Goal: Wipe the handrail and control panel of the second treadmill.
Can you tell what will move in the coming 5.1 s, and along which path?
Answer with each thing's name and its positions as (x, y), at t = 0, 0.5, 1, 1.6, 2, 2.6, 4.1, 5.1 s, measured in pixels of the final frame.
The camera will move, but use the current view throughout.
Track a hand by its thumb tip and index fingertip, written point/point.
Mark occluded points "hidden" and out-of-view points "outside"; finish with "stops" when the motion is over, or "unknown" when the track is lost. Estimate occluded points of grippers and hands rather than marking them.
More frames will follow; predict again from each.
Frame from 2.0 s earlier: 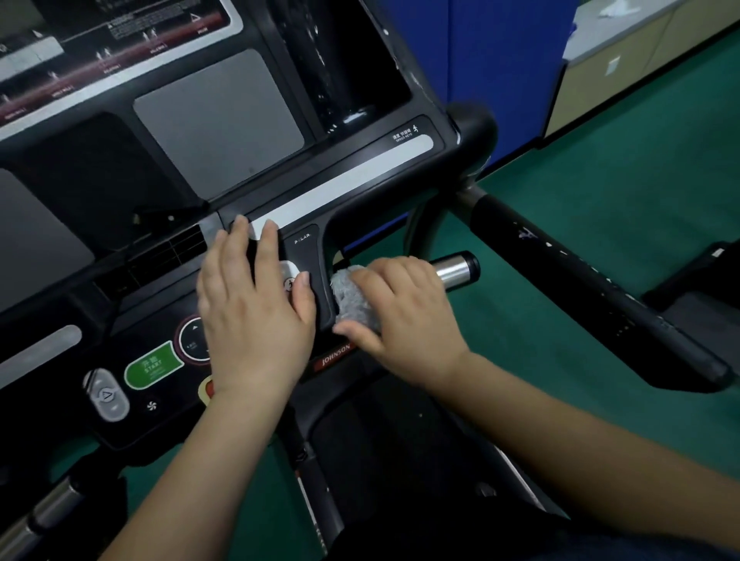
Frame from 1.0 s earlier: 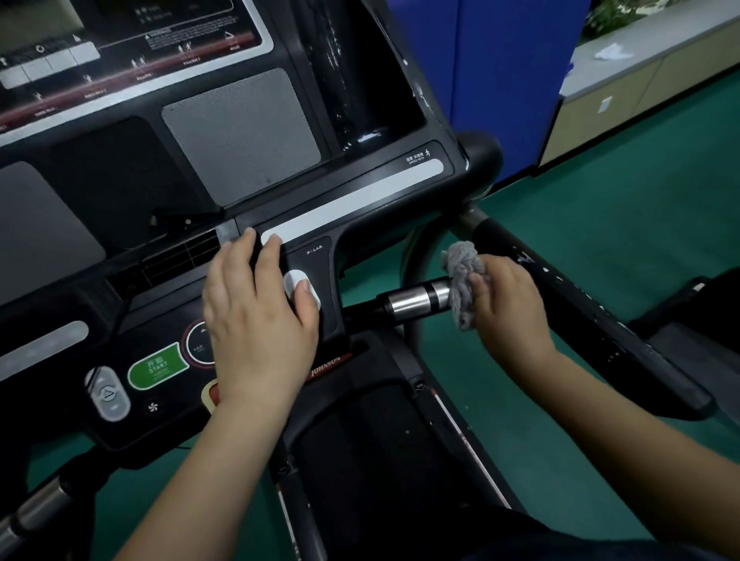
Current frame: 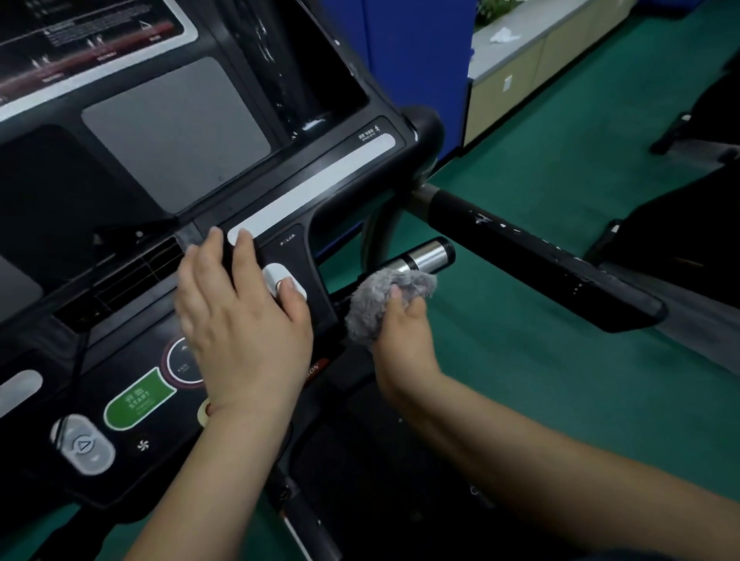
small grey cloth: (384, 298) (415, 296) (309, 117) (310, 142) (392, 108) (324, 37) outside outside
left hand: (280, 283)/(236, 239) (276, 285)/(243, 242) (278, 187)/(251, 174) (273, 181)/(251, 179) (274, 178)/(250, 181) (276, 175)/(253, 180) stops
right hand: (399, 289)/(389, 290) (421, 284)/(414, 289) (320, 119)/(321, 111) (342, 167)/(323, 149) (394, 112)/(390, 84) (314, 41)/outside outside outside

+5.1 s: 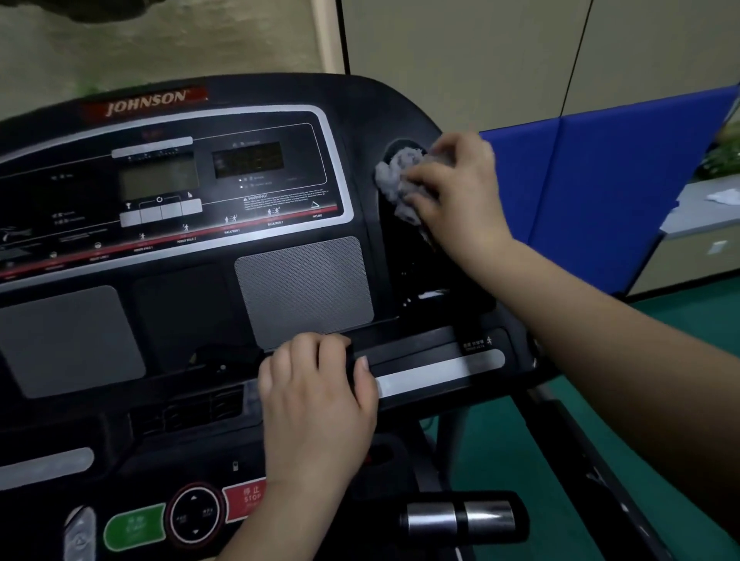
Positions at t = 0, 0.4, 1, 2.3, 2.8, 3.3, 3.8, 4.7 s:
small grey cloth: (401, 184) (410, 265) (411, 314) (430, 291) (395, 327) (403, 316) (451, 306) (532, 368)
right hand: (414, 189)/(414, 177) (426, 279)/(419, 274) (419, 311)/(405, 315) (454, 298)/(449, 302) (397, 327)/(383, 321) (406, 330)/(396, 310) (461, 340)/(451, 307) (533, 405)/(532, 368)

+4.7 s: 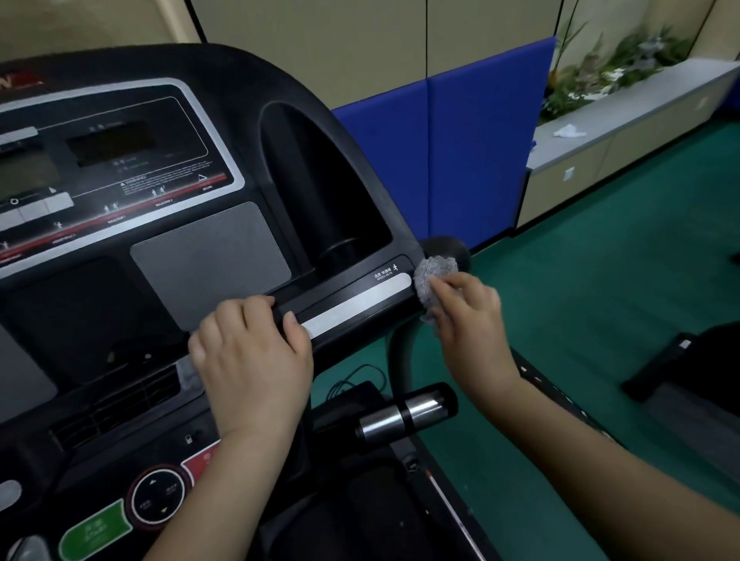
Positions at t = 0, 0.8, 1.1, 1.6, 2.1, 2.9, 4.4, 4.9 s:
small grey cloth: (434, 281) (439, 286) (434, 255) (470, 305) (479, 333) (481, 337) (594, 439) (614, 462)
left hand: (283, 322)/(264, 310) (282, 320)/(264, 310) (282, 320)/(263, 309) (342, 322)/(337, 288) (414, 289)/(397, 248) (415, 290)/(399, 249) (462, 414)/(429, 390) (463, 415)/(431, 392)
right hand: (440, 310)/(434, 281) (449, 290)/(440, 290) (441, 271)/(433, 249) (475, 295)/(479, 285) (475, 339)/(484, 332) (483, 326)/(482, 324) (596, 453)/(601, 419) (623, 442)/(607, 418)

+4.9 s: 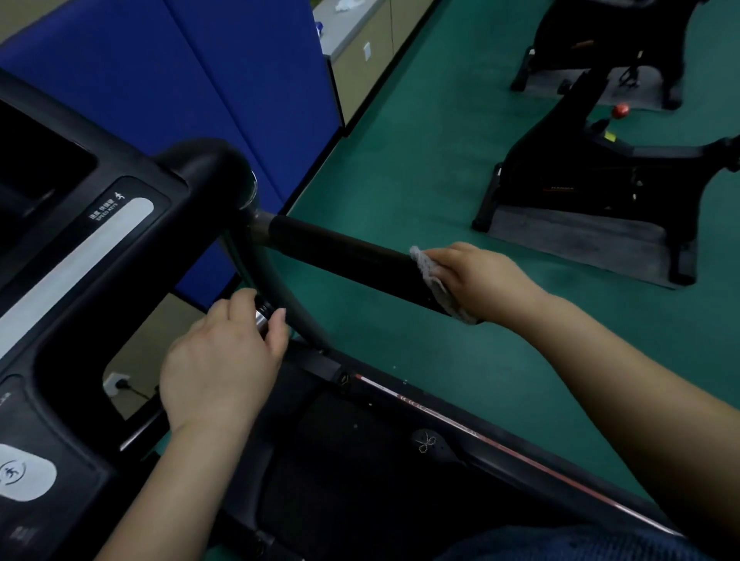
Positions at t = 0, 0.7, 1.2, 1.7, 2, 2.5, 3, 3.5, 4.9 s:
small grey cloth: (435, 282) (374, 254) (373, 260) (413, 269) (411, 273) (442, 286) (415, 272) (413, 259) (347, 249)
left hand: (284, 316)/(254, 312) (279, 315)/(251, 313) (275, 316)/(245, 317) (277, 314)/(246, 319) (280, 316)/(245, 323) (285, 310)/(238, 300) (282, 307)/(242, 294) (395, 283)/(371, 264) (460, 269)/(418, 268)
right hand: (433, 262)/(421, 250) (385, 276)/(368, 259) (408, 303)/(372, 289) (409, 285)/(410, 247) (398, 271)/(397, 241) (430, 280)/(421, 260) (405, 256)/(390, 250) (405, 247)/(385, 242) (353, 242)/(328, 237)

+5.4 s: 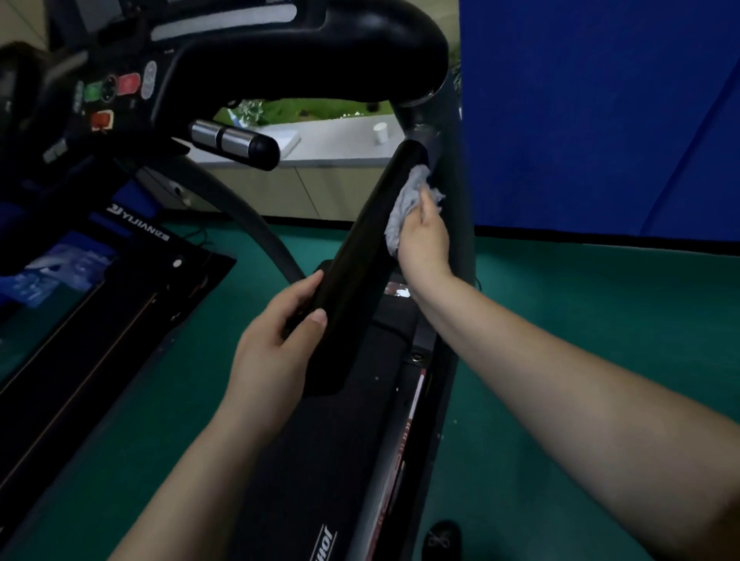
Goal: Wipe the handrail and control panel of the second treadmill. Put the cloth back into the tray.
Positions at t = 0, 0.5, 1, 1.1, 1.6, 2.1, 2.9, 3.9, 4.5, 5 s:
small grey cloth: (407, 208) (359, 294) (199, 291) (240, 302) (338, 227) (354, 245) (279, 418) hidden hidden hidden
left hand: (321, 315)/(326, 271) (287, 288)/(303, 264) (187, 295)/(186, 279) (225, 303)/(231, 292) (321, 244)/(350, 220) (346, 238)/(372, 225) (277, 460)/(290, 424) unknown
right hand: (413, 206)/(417, 182) (357, 270)/(353, 243) (319, 262)/(320, 232) (329, 263)/(345, 230) (346, 256)/(355, 228) (341, 252)/(345, 226) (411, 398)/(399, 375) outside unknown

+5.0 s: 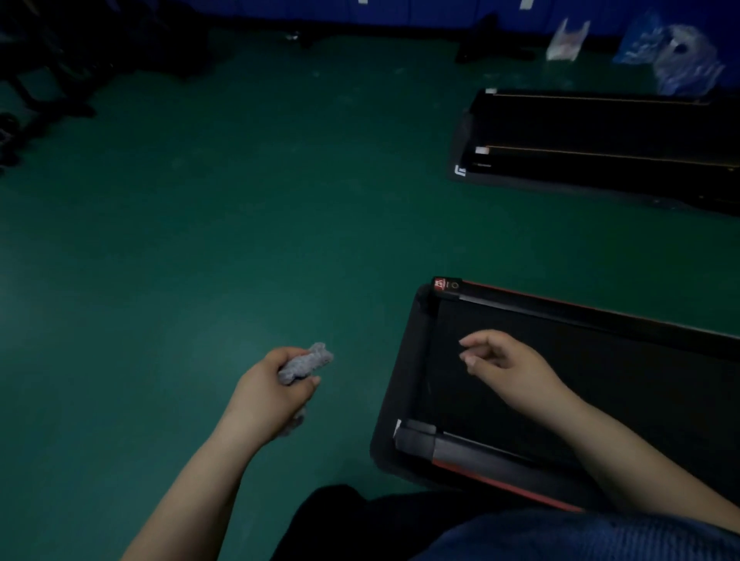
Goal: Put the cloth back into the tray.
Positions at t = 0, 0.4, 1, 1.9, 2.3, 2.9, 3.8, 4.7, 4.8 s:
small grey cloth: (303, 368) (264, 228) (339, 112) (501, 33) (593, 30) outside outside outside outside
left hand: (312, 378)/(313, 358) (270, 237)/(270, 226) (341, 120)/(345, 112) (498, 38)/(505, 34) (587, 35)/(595, 32) (738, 34)/outside outside outside outside
right hand: (464, 359)/(460, 348) (384, 236)/(380, 225) (427, 145)/(428, 136) (553, 68)/(560, 57) (627, 72)/(636, 63) outside outside outside outside

